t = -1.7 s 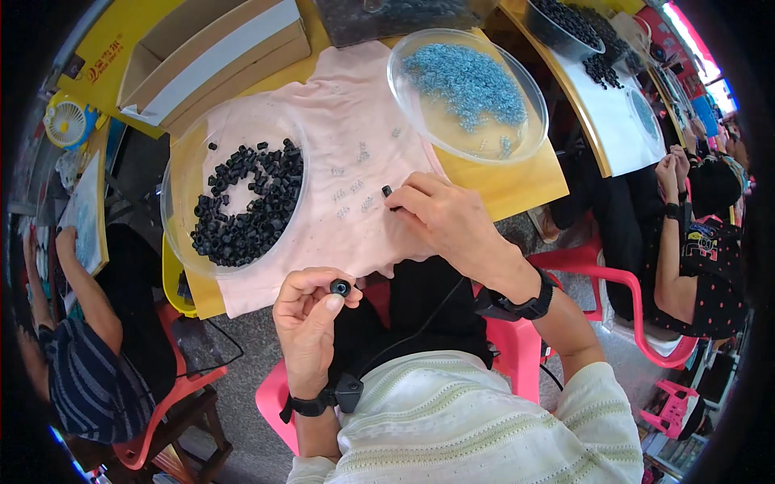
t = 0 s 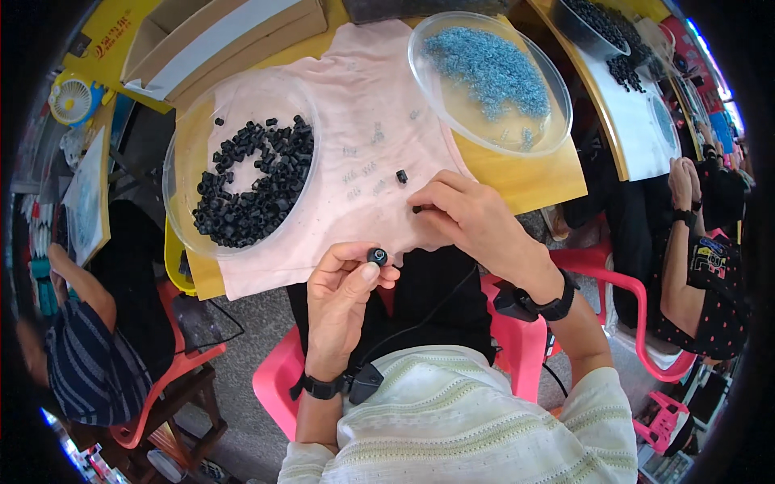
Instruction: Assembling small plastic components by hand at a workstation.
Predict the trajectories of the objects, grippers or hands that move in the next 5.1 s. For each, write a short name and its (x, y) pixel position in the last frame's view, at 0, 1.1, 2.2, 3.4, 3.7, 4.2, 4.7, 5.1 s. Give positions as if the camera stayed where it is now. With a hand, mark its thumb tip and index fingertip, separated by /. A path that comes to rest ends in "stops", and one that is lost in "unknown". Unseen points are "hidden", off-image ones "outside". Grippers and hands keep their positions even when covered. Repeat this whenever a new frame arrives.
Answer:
black plastic cap with spring: (377, 257) (389, 270) (394, 268) (390, 260) (388, 266) (398, 273) (381, 251) hidden
small black plastic insert: (417, 209) (397, 262) (400, 260) (393, 254) (390, 257) hidden hidden hidden
left hand: (368, 265)/(371, 246) (379, 281)/(381, 262) (385, 277)/(389, 260) (378, 266)/(378, 254) (379, 272)/(381, 257) (388, 275)/(404, 264) (359, 263)/(379, 248) (264, 224)/(261, 212)
right hand: (428, 216)/(421, 201) (410, 264)/(390, 255) (412, 264)/(404, 252) (402, 271)/(397, 244) (398, 281)/(386, 242) (407, 287)/(397, 254) (390, 255)/(394, 230) outside

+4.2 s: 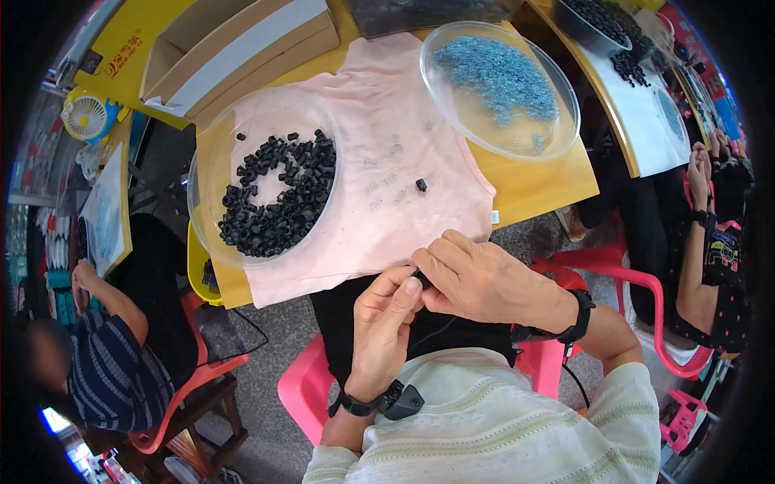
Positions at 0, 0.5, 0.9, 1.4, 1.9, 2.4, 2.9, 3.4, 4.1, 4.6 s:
black plastic cap with spring: (420, 277) (404, 256) hidden hidden hidden hidden hidden hidden hidden hidden
round black plastic cap: hidden hidden hidden hidden hidden (311, 248) (341, 265) (373, 272) (386, 267) (361, 261)
small metal spring: hidden hidden hidden hidden hidden hidden hidden (392, 267) (388, 261) (362, 260)
left hand: (411, 279)/(425, 269) (383, 268)/(402, 254) (289, 233)/(286, 223) (308, 230)/(301, 208) (303, 220)/(289, 205) (314, 263)/(303, 238) (333, 277)/(331, 246) (371, 287)/(362, 259) (385, 281)/(376, 254) (355, 273)/(358, 252)
right hand: (429, 290)/(419, 259) (412, 260)/(416, 236) outside (440, 106)/(445, 90) (426, 205)/(424, 193) (426, 210)/(417, 200) (416, 225)/(403, 207) (408, 268)/(402, 254) (404, 283)/(394, 259) (468, 184)/(465, 189)

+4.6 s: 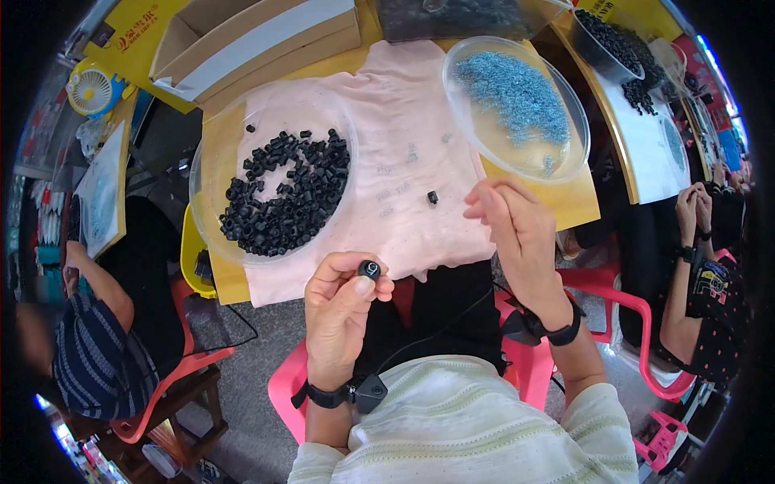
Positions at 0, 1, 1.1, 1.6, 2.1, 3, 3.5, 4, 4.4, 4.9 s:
small black plastic insert: (432, 197) (424, 241) (421, 265) (424, 282) (436, 278) (425, 278) (424, 264) (419, 261) (427, 259) (438, 267)
round black plastic cap: (369, 270) (381, 275) (386, 273) (410, 282) (416, 275) (413, 277) (415, 271) (416, 270) (422, 268) (435, 276)
small metal spring: (371, 269) (382, 273) (388, 270) (411, 279) hidden hidden hidden hidden hidden hidden
left hand: (363, 282)/(366, 260) (373, 288)/(378, 261) (379, 288)/(382, 261) (408, 296)/(401, 268) (412, 290)/(408, 263) (411, 290)/(407, 264) (411, 287)/(411, 263) (402, 275)/(410, 256) (408, 271)/(418, 256) (420, 278)/(437, 274)
right hand: (481, 202)/(476, 206) (437, 244)/(429, 231) (435, 263)/(423, 248) (439, 280)/(430, 263) (449, 281)/(441, 264) (439, 276)/(437, 265) (431, 269)/(426, 253) (426, 268)/(427, 257) (435, 279)/(442, 262) (444, 282)/(458, 273)

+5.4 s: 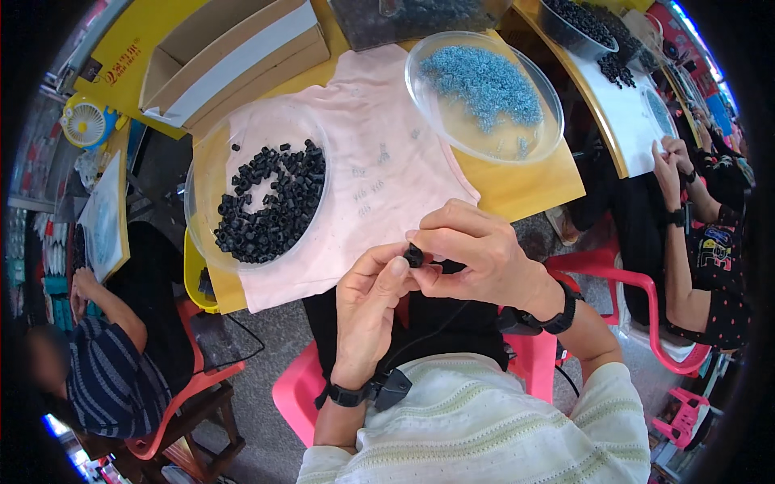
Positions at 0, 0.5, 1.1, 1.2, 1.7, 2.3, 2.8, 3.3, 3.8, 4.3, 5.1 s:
round black plastic cap: (413, 257) (409, 264) (410, 281) (412, 287) (392, 270) hidden hidden hidden hidden hidden hidden
round black plastic cap: hidden hidden hidden hidden hidden hidden hidden (253, 230) (277, 229) (343, 269) (363, 285)
small metal spring: hidden hidden hidden hidden hidden hidden hidden hidden (369, 175) (377, 244) (359, 280)
left hand: (396, 259)/(412, 248) (394, 265)/(402, 254) (391, 282)/(413, 276) (395, 286)/(418, 278) (377, 273)/(405, 267) (221, 231)/(214, 216) (234, 220)/(225, 200) (271, 223)/(263, 209) (289, 241)/(265, 221) (345, 284)/(322, 244) (371, 298)/(344, 279)
right hand: (422, 264)/(422, 246) (410, 280)/(396, 240) (408, 291)/(427, 268) (410, 298)/(431, 273) (389, 280)/(413, 259) outside (405, 154)/(408, 143) (373, 180)/(372, 173) (381, 179)/(377, 170) (390, 248)/(381, 234) (375, 296)/(359, 272)

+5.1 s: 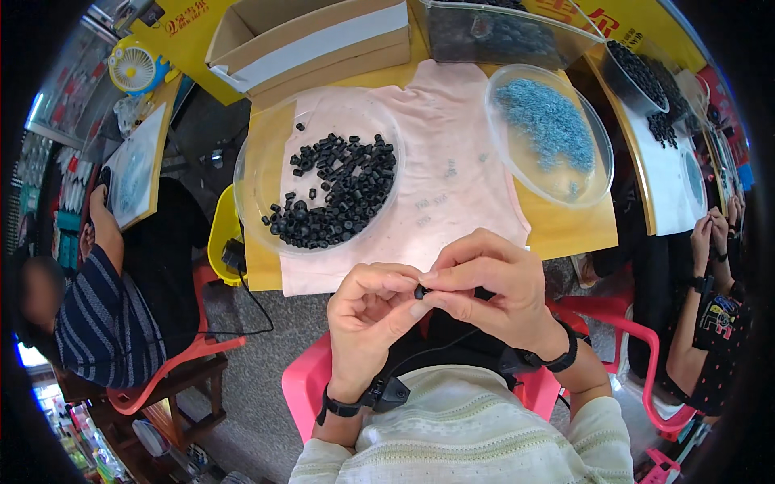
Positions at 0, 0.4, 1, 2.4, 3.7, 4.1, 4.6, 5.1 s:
round black plastic cap: (420, 292) (387, 287) (342, 280) (434, 278) (442, 284) (438, 279) (445, 274) (457, 275)
small metal spring: (423, 287) (387, 284) (343, 279) hidden hidden hidden hidden hidden
left hand: (424, 305)/(404, 283) (381, 293)/(366, 271) (336, 293)/(329, 274) (430, 292)/(428, 262) (433, 298)/(437, 268) (433, 291)/(433, 267) (427, 281)/(437, 262) (439, 275)/(456, 269)
right hand: (432, 305)/(427, 280) (401, 300)/(381, 279) (325, 201)/(322, 194) (467, 279)/(461, 262) (471, 281)/(464, 270) (462, 282)/(460, 268) (462, 284)/(460, 260) (465, 290)/(475, 266)

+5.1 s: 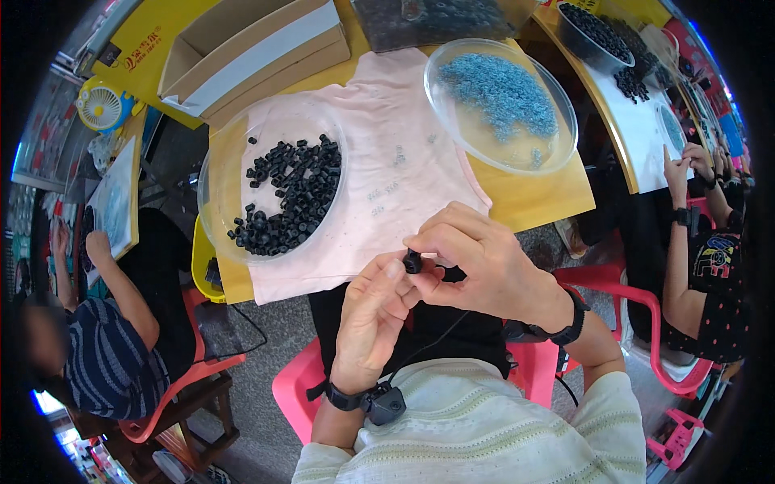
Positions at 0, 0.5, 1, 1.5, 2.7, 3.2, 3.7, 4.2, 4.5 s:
round black plastic cap: (412, 263) (425, 265) (406, 262) (416, 269) (397, 252) (404, 252) (400, 255) (402, 255) (408, 257)
small black plastic insert: (414, 254) hidden hidden hidden hidden hidden (404, 241) (405, 246) (410, 250)
left hand: (393, 264)/(411, 256) (414, 271)/(426, 259) (395, 270)/(404, 255) (404, 269)/(419, 261) (394, 262)/(398, 241) (397, 260)/(402, 241) (391, 262)/(401, 245) (388, 262)/(403, 248) (395, 264)/(406, 250)
right hand: (423, 276)/(426, 251) (435, 277)/(437, 260) (427, 279)/(416, 245) (423, 278)/(427, 259) (410, 255)/(396, 232) (412, 236)/(409, 237) (417, 246)/(412, 234) (414, 272)/(412, 239) (418, 273)/(417, 245)

